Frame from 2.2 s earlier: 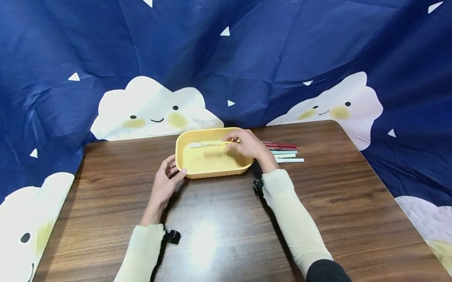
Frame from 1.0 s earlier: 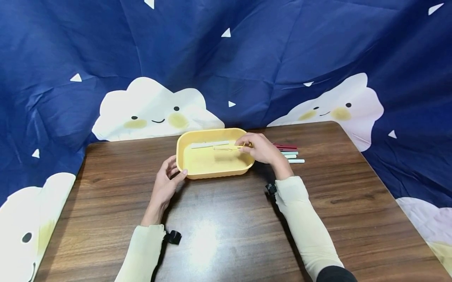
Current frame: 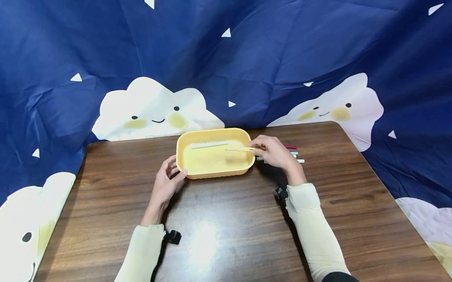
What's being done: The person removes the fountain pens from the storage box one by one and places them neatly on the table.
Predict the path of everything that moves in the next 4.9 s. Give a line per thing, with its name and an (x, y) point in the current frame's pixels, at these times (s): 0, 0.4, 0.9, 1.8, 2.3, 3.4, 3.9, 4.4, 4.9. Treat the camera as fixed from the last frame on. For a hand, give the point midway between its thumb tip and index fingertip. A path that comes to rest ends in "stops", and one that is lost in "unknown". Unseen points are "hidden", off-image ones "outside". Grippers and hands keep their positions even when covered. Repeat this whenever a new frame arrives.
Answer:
yellow fountain pen: (245, 149) (255, 149) (268, 147) (280, 156) (282, 159) (283, 164) stops
right hand: (254, 149) (263, 151) (277, 149) (290, 157) (290, 161) (292, 162) (292, 159) (287, 153) (277, 150)

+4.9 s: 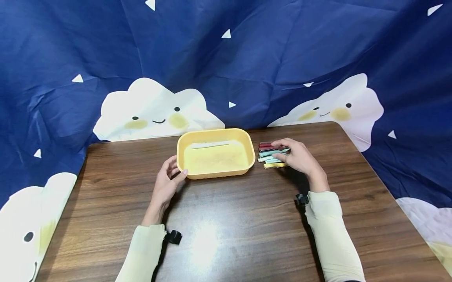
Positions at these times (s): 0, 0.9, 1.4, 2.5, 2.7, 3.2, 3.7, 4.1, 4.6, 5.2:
right hand: (278, 150) (256, 146) (247, 144) (231, 144) (230, 143) (225, 142) (219, 145) (217, 145) (214, 145) (212, 144)

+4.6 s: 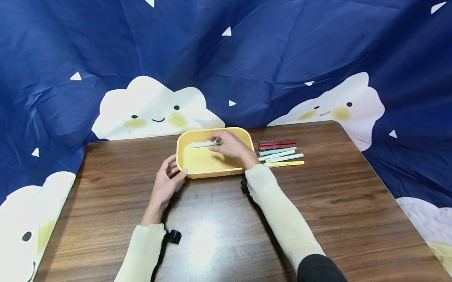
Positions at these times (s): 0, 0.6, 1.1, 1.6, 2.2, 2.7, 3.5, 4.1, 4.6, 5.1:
white fountain pen: (210, 143) (210, 144) (211, 146) (211, 149) (212, 147) (211, 144) (216, 144) (218, 144) (225, 144) (232, 145)
right hand: (214, 144) (212, 143) (212, 147) (215, 149) (215, 147) (214, 144) (220, 144) (222, 144) (229, 144) (236, 145)

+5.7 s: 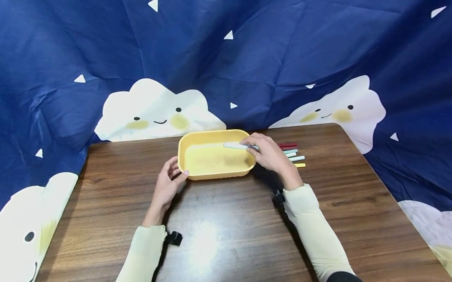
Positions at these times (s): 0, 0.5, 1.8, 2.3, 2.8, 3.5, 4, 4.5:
white fountain pen: (244, 146) (251, 149) (272, 159) (278, 161) (281, 165) (283, 166) stops
right hand: (249, 146) (256, 149) (278, 159) (285, 162) (288, 164) (287, 166) (288, 169) (287, 170)

